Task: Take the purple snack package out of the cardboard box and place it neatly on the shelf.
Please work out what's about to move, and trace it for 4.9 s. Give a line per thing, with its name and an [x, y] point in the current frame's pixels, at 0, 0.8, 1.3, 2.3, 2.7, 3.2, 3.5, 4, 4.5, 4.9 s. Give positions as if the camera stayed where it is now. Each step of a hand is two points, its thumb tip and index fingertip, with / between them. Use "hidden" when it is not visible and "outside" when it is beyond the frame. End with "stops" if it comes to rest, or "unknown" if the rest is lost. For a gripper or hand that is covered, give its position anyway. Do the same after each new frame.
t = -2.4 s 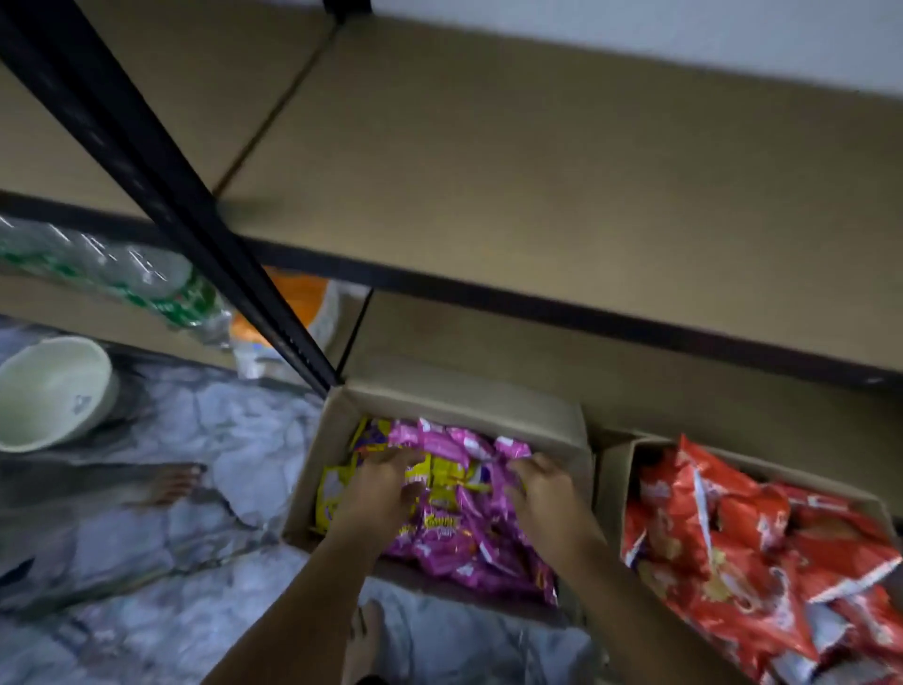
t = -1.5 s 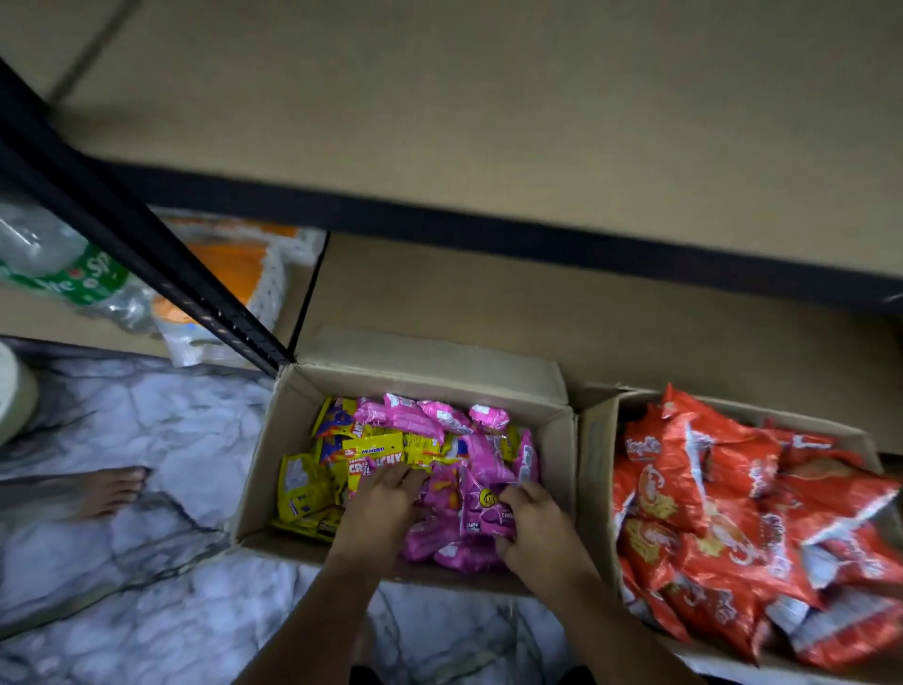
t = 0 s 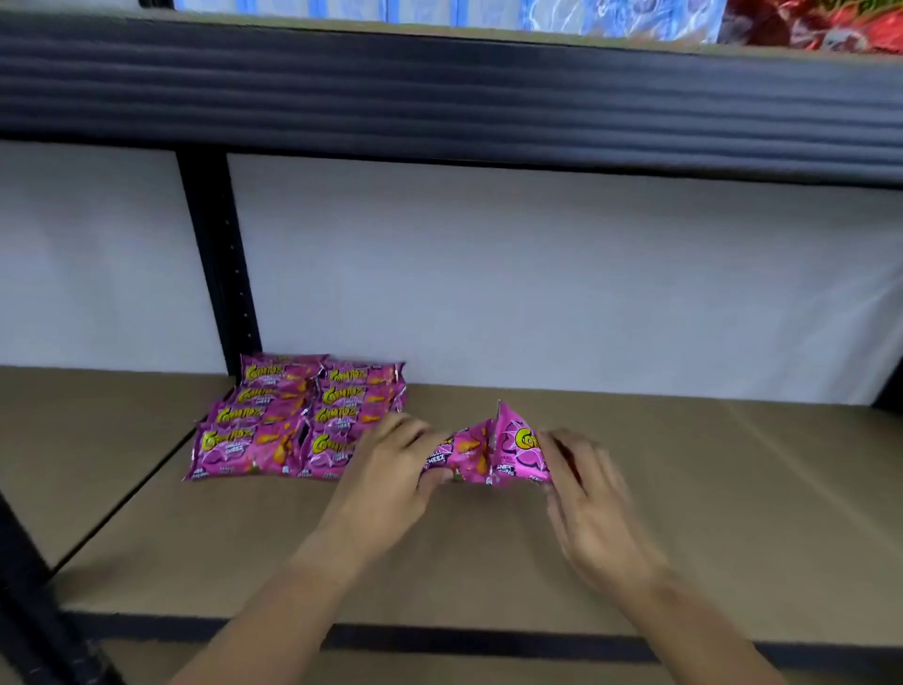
purple Corntoz snack packet: [460, 452] [447, 381] stops
purple Corntoz snack packet: [519, 449] [507, 382] [512, 380] stops
left hand: [447, 478]/[447, 437] [429, 381]/[446, 361] [450, 397]/[447, 349] [454, 445]/[462, 402] [409, 650]/[422, 621] outside outside outside outside outside
right hand: [556, 487]/[546, 435] [531, 424]/[507, 385] [509, 399]/[509, 370] [509, 454]/[498, 428] [469, 636]/[465, 631] outside outside outside outside outside

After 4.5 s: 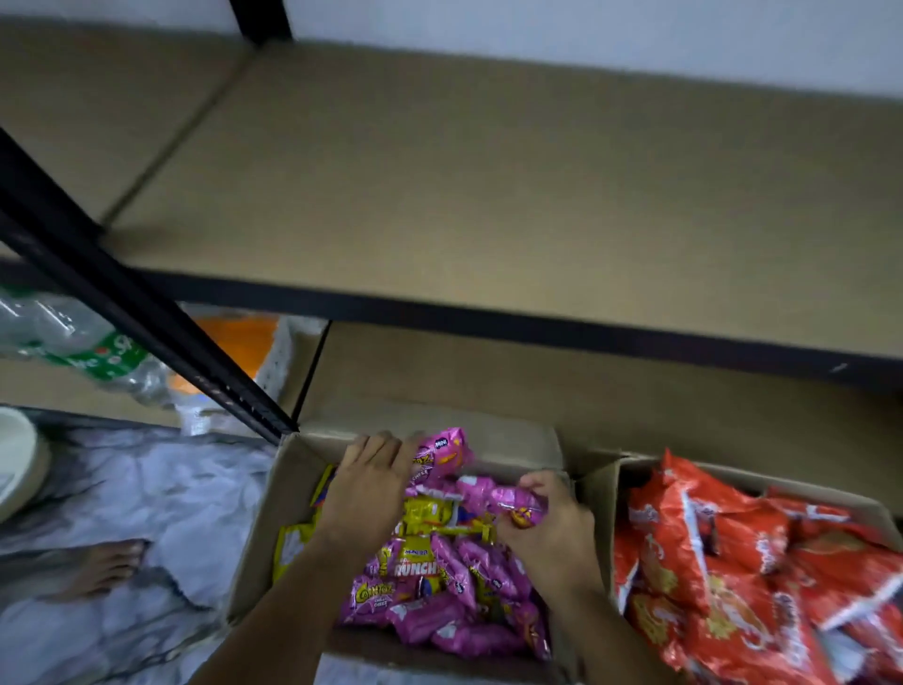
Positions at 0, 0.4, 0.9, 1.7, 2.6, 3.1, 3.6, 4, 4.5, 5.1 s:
purple Corntoz snack packet: [430, 458] [527, 271] hidden hidden outside outside outside outside outside outside
purple Corntoz snack packet: [505, 501] [677, 385] hidden hidden outside outside outside outside outside outside
left hand: [397, 487]/[412, 439] [527, 282]/[500, 180] unknown
right hand: [497, 518]/[516, 490] [615, 445]/[664, 379] unknown

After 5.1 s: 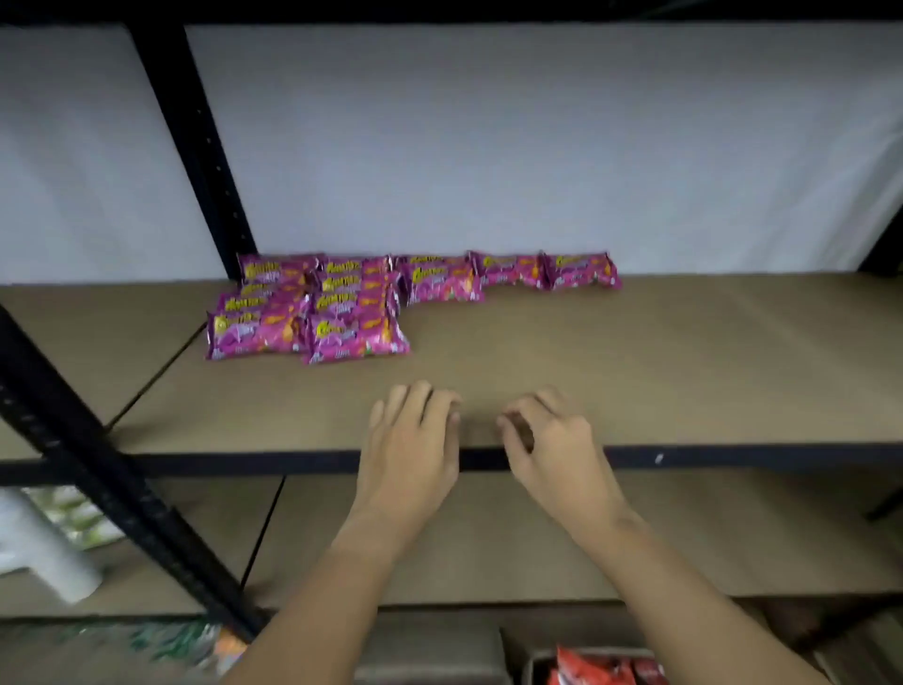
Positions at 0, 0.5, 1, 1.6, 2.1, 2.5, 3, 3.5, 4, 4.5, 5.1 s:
purple Corntoz snack packet: hidden hidden outside outside outside [415, 623] [508, 454] [565, 343] [531, 278] [513, 277] [519, 277]
purple Corntoz snack packet: hidden hidden outside outside outside [485, 599] [581, 418] [642, 323] [618, 290] [583, 274] [583, 278]
left hand: [451, 416]/[452, 408] [386, 677]/[390, 655] outside outside outside/[385, 675] [435, 613]/[402, 584] [490, 406]/[460, 406] [603, 325]/[550, 297] [556, 291]/[522, 277] [522, 305]/[526, 256] [540, 278]/[536, 246]
right hand: [509, 421]/[512, 420] [451, 655]/[451, 640] outside outside outside [512, 652]/[502, 591] [616, 456]/[611, 407] [668, 359]/[659, 310] [679, 340]/[637, 276] [611, 315]/[584, 276] [581, 281]/[580, 271]

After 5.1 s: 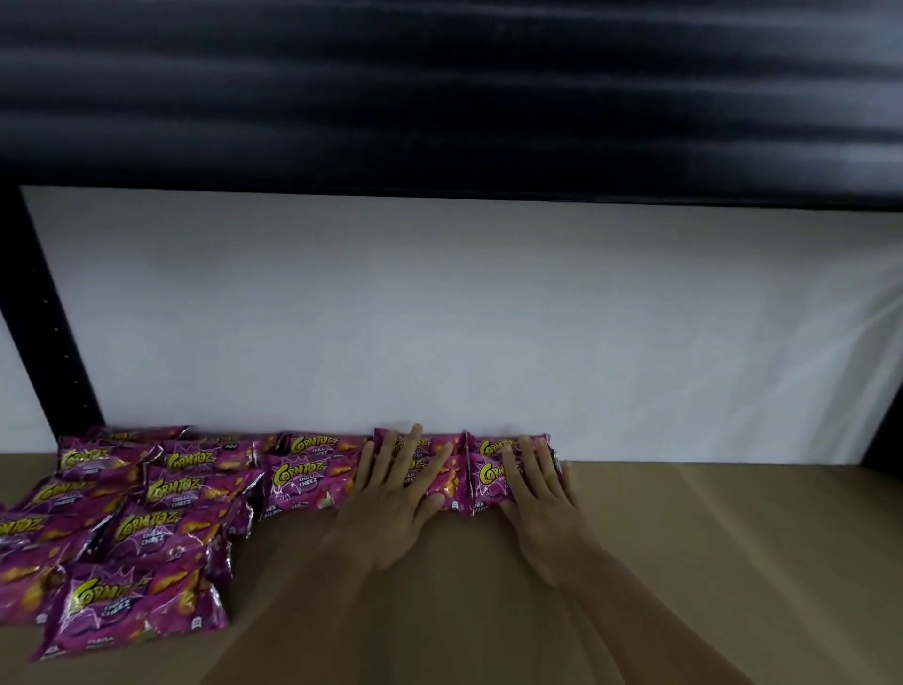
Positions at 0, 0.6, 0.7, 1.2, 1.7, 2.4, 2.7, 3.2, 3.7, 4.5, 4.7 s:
left hand: [443, 493]/[445, 442] [430, 487]/[412, 434] [430, 489]/[414, 436] [419, 524]/[401, 459] outside outside outside outside outside outside outside
right hand: [505, 487]/[512, 462] [533, 530]/[506, 483] [536, 539]/[504, 485] [528, 573]/[491, 510] outside outside outside outside outside outside outside

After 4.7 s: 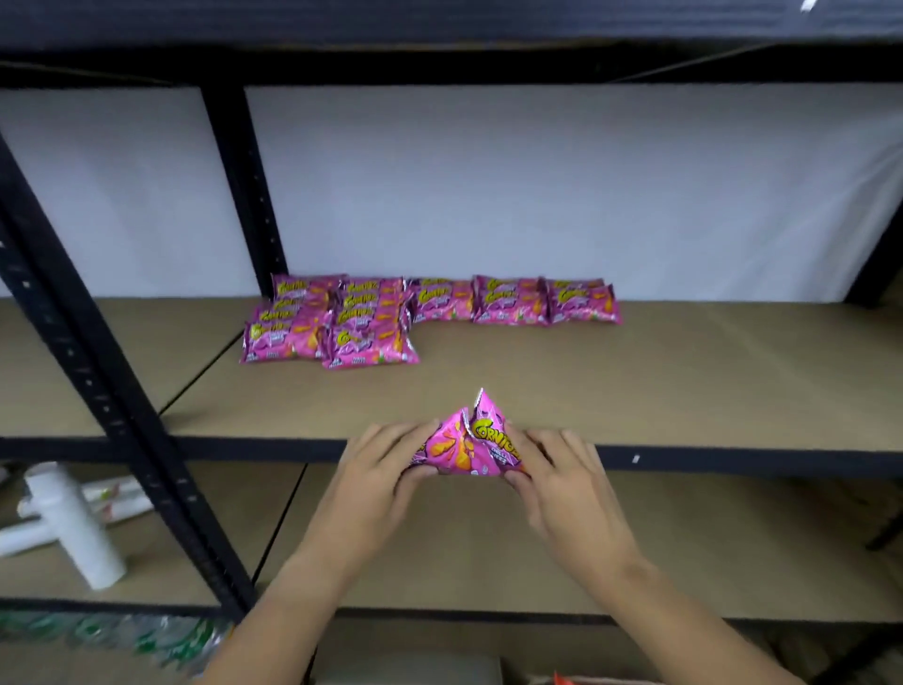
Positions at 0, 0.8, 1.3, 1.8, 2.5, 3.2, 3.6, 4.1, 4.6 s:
purple Corntoz snack packet: [450, 446] [472, 310] [453, 306] [450, 306] [444, 309] [443, 317] stops
purple Corntoz snack packet: [494, 436] [526, 315] [510, 311] [510, 309] [508, 314] [517, 318] stops
left hand: [433, 466]/[432, 422] [455, 326]/[467, 293] [431, 313]/[458, 279] [435, 323]/[445, 273] [449, 335]/[450, 284] [463, 391]/[466, 387] [417, 570]/[416, 561] outside outside
right hand: [513, 477]/[512, 427] [552, 350]/[533, 309] [546, 341]/[513, 306] [521, 322]/[507, 290] [531, 347]/[514, 315] [520, 384]/[513, 380] [471, 567]/[471, 559] outside outside

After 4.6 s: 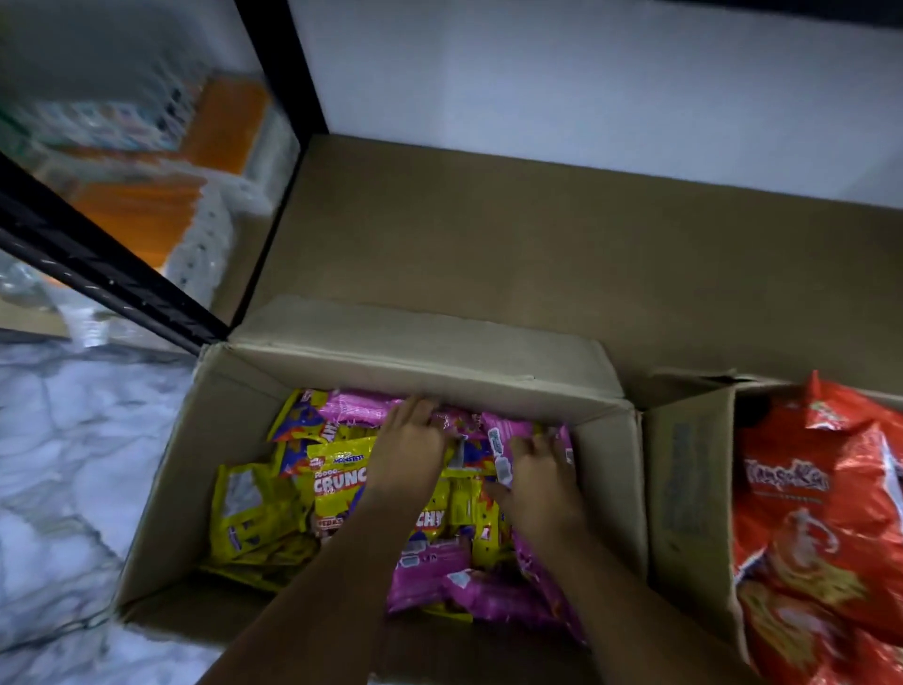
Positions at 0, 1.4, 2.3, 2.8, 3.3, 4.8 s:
purple Corntoz snack packet: [449, 421] [425, 458] [404, 473] hidden hidden hidden
purple Corntoz snack packet: [508, 445] [507, 474] [490, 508] hidden hidden hidden
left hand: [443, 442]/[438, 428] [411, 478]/[402, 424] [384, 518]/[381, 451] unknown
right hand: [486, 479]/[511, 446] [501, 504]/[503, 443] [519, 559]/[492, 476] unknown

